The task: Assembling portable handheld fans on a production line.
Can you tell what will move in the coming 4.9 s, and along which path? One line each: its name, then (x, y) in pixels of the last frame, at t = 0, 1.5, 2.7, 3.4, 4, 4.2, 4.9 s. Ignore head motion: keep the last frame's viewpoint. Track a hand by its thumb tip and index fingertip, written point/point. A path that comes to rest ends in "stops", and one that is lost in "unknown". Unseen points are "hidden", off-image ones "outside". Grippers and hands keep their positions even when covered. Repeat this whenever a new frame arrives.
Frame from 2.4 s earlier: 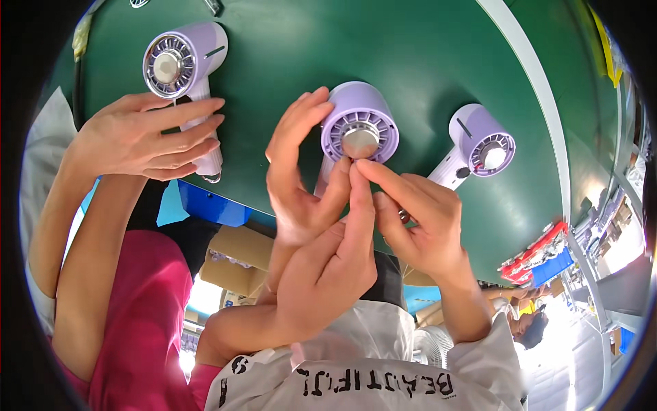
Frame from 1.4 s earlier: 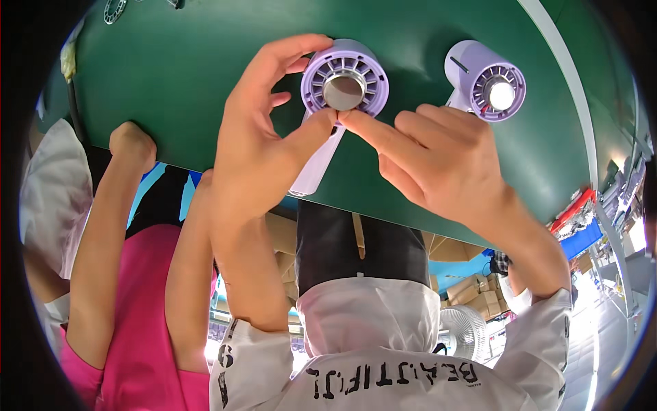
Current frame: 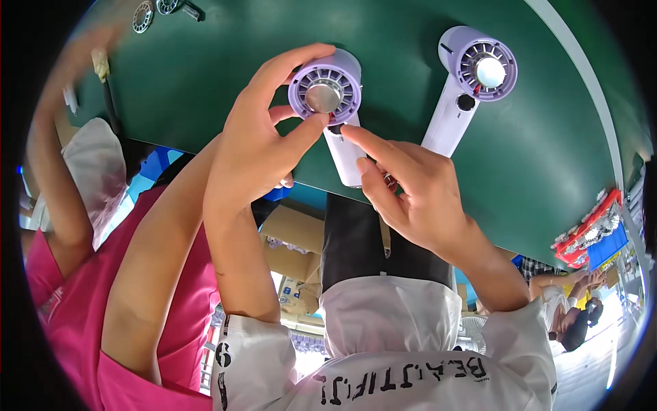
chrome grille ring: (390, 181) hidden hidden (390, 203) (342, 228) (366, 194) (478, 160)
left hand: (322, 118)/(332, 54) (316, 123)/(319, 57) (330, 158)/(321, 132) (368, 198)/(352, 172) (325, 208)/(340, 204) (348, 182)/(356, 169) (436, 118)/(415, 70)
right hand: (366, 163)/(351, 129) (350, 162)/(331, 126) (365, 175)/(362, 138) (403, 191)/(391, 179) (489, 170)/(493, 154) (412, 198)/(413, 171) (487, 112)/(485, 95)

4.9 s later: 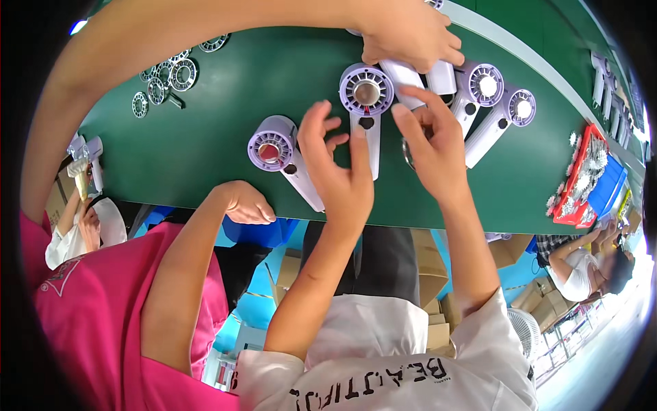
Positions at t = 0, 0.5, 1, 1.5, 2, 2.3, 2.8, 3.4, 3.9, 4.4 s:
lilac handheld fan: (365, 115) (366, 127) (364, 131) (364, 133) (365, 131) (363, 131) (368, 136) (366, 143) stops
chrome grille ring: (409, 152) (397, 154) (401, 154) (397, 154) (412, 137) (412, 118) (412, 119) (387, 116) (386, 118) (392, 120)
left hand: (363, 133)/(332, 103) (356, 122)/(337, 89) (359, 124)/(341, 85) (364, 125)/(344, 82) (366, 127)/(350, 81) (366, 127)/(347, 79) (359, 129)/(363, 86) (354, 142)/(353, 95) stops
right hand: (397, 111)/(398, 98) (380, 128)/(383, 90) (379, 127)/(381, 89) (371, 130)/(377, 87) (374, 121)/(385, 88) (375, 110)/(392, 93) (376, 112)/(393, 97) (370, 124)/(383, 109) (365, 125)/(382, 113) (364, 126)/(378, 107)

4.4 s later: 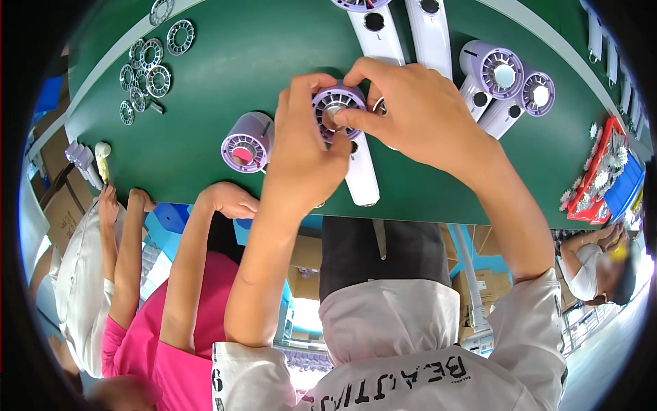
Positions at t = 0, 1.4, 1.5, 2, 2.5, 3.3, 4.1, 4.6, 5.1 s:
lilac handheld fan: (253, 150) (253, 150) (253, 150) (253, 165) (254, 159) (252, 151) (256, 152) (250, 159) (250, 159)
lilac handheld fan: (348, 139) (290, 138) stops
chrome grille ring: (381, 108) (297, 175) (288, 160) (275, 144) (270, 144) (276, 145) (273, 139) (266, 150) (266, 150)
left hand: (337, 130)/(333, 85) (275, 190)/(275, 178) (266, 183)/(258, 168) (254, 165)/(241, 136) (257, 154)/(250, 132) (254, 148)/(251, 124) (262, 87)/(264, 64) (297, 158)/(291, 133) (290, 162)/(296, 150)
right hand: (347, 117)/(365, 93) (301, 199)/(278, 159) (297, 183)/(272, 143) (290, 164)/(256, 130) (292, 156)/(248, 126) (288, 161)/(254, 116) (285, 160)/(266, 110) (297, 188)/(313, 112) (414, 190)/(424, 162)

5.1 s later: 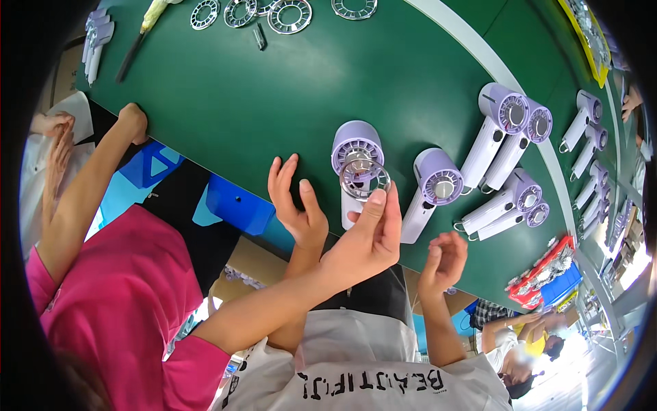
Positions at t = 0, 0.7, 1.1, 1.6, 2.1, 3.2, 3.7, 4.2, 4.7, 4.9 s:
lilac handheld fan: (356, 170) (356, 170) (354, 175) (354, 168) (353, 163) (361, 145) (359, 142) (362, 141) (361, 149) (362, 161)
chrome grille ring: (363, 178) (361, 160) (361, 160) (366, 164) (366, 156) (368, 164) (363, 166) (366, 163) (363, 161) (363, 158)
left hand: (376, 188)/(388, 181) (345, 165)/(340, 155) (339, 183)/(328, 165) (347, 186)/(331, 153) (355, 175)/(349, 140) (366, 155)/(358, 129) (343, 153)/(355, 130) (342, 144)/(359, 126) (341, 143)/(355, 123) (341, 150)/(346, 118)
right hand: (434, 246)/(452, 229) (388, 163)/(385, 133) (381, 187)/(369, 142) (381, 187)/(374, 144) (380, 183)/(379, 139) (381, 181)/(382, 138) (384, 162)/(383, 144) (384, 153)/(387, 142) (382, 158)/(384, 139) (383, 170)/(383, 137)

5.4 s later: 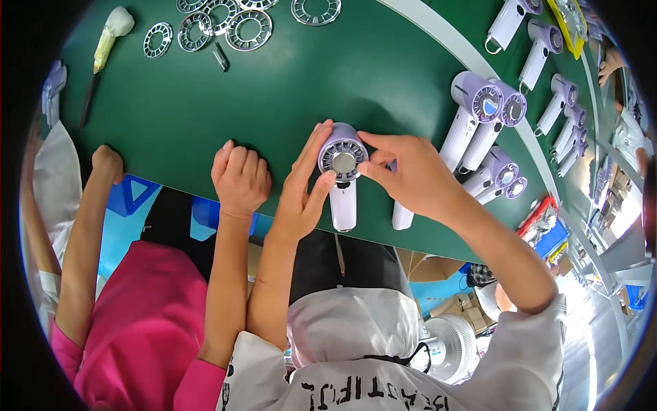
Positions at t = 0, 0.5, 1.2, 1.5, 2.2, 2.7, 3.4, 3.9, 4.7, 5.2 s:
lilac handheld fan: (343, 175) (346, 185) (340, 193) (349, 214) (345, 176) (279, 100) (127, 104) (129, 113) stops
chrome grille ring: (343, 160) (349, 172) (342, 176) (353, 200) (349, 161) (266, 76) (108, 99) (117, 95) stops
left hand: (334, 171)/(328, 127) (334, 170)/(326, 121) (330, 175)/(318, 123) (347, 193)/(345, 138) (336, 153)/(300, 118) (290, 113)/(233, 77) (239, 129)/(243, 152) (219, 120)/(230, 127) (362, 190)/(335, 145) (391, 194)/(374, 144)
right hand: (364, 168)/(362, 138) (352, 176)/(356, 136) (340, 169)/(349, 119) (347, 171)/(348, 124) (357, 152)/(361, 103) (418, 211)/(419, 197) (430, 224)/(428, 215) (419, 221)/(417, 210) (409, 168)/(421, 144) (333, 32)/outside

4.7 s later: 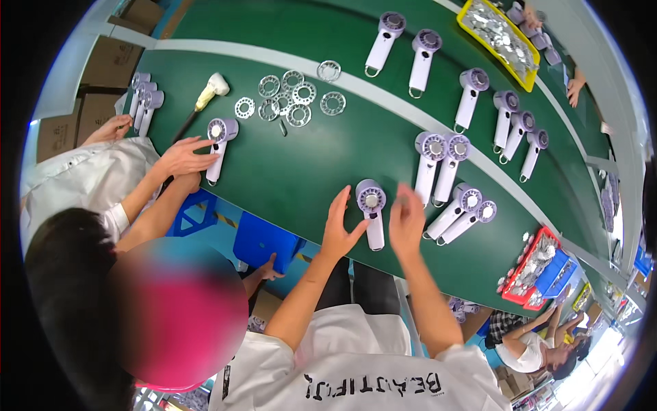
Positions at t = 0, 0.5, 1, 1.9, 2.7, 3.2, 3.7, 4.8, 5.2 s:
lilac handheld fan: (373, 211) (387, 210) (387, 210) (375, 207) (375, 208) stops
chrome grille ring: (333, 103) (333, 103) (340, 109) (376, 196) stops
left hand: (366, 221)/(348, 187) (387, 225)/(372, 187) (385, 228)/(372, 190) (366, 217)/(365, 186) (370, 214)/(367, 182) (368, 211)/(366, 183) (369, 207)/(364, 180) (367, 201)/(365, 181) (363, 192)/(365, 178)
right hand: (396, 202)/(401, 184) (347, 119)/(351, 89) (352, 124)/(348, 94) (381, 218)/(383, 189) (390, 212)/(378, 187) (384, 218)/(391, 183) (374, 214)/(389, 186) (382, 210)/(388, 185) (387, 196)/(385, 187)

